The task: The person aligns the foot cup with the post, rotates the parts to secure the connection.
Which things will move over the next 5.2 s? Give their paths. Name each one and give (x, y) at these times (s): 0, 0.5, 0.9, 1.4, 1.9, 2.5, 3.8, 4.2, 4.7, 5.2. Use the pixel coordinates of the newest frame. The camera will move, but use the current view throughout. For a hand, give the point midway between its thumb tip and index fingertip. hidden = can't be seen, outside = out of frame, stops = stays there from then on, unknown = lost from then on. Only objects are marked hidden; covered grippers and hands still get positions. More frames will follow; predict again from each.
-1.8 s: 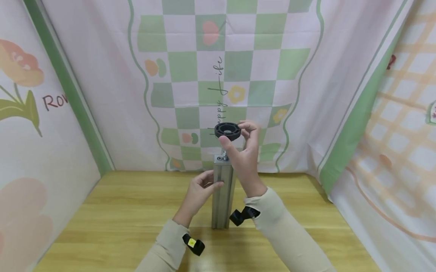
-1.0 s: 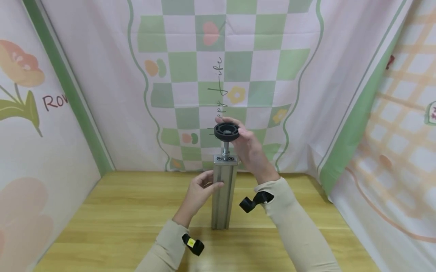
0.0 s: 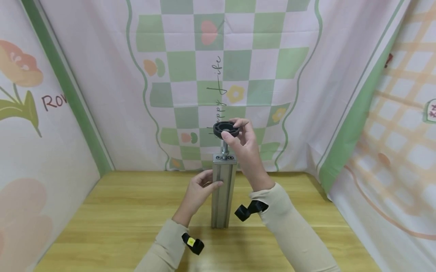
right hand: (238, 131) (233, 131) (241, 119) (239, 123) (240, 126) (232, 129) (241, 120) (240, 125) (241, 130) (236, 128)

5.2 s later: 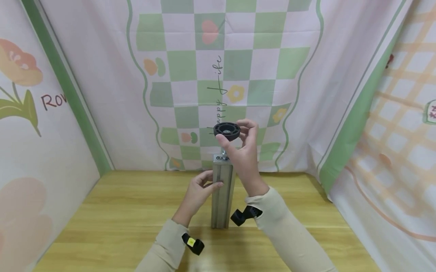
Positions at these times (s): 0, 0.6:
right hand: (237, 129) (243, 117)

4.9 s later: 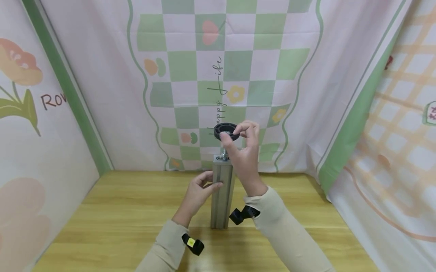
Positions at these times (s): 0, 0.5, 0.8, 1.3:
right hand: (239, 135) (241, 121) (241, 124) (244, 128)

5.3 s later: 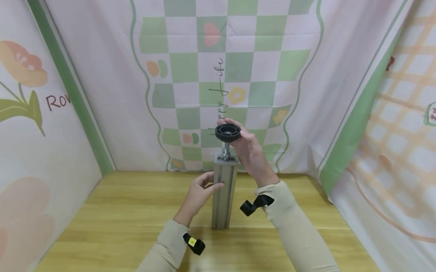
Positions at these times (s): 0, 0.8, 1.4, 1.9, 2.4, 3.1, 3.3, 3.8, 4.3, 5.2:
right hand: (241, 126) (243, 128) (240, 133) (245, 124) (242, 122) (243, 128) (244, 132) (240, 137) (247, 126) (242, 128)

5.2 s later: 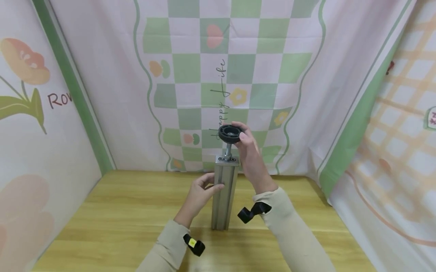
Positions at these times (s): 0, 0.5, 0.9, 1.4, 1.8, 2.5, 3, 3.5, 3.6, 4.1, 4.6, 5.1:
right hand: (244, 129) (243, 134) (240, 135) (252, 121) (244, 126) (247, 130) (243, 137) (243, 132) (246, 127) (242, 124) (245, 127) (246, 133)

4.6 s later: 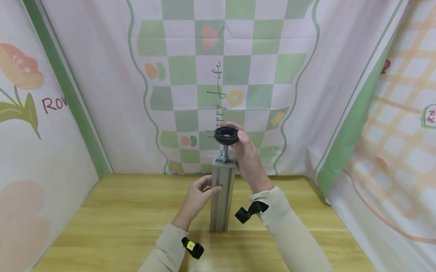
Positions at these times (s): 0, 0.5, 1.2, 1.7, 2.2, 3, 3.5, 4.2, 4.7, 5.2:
right hand: (241, 128) (242, 134) (233, 137) (243, 124) (238, 129) (240, 137) (236, 136) (238, 127) (241, 131) (241, 136)

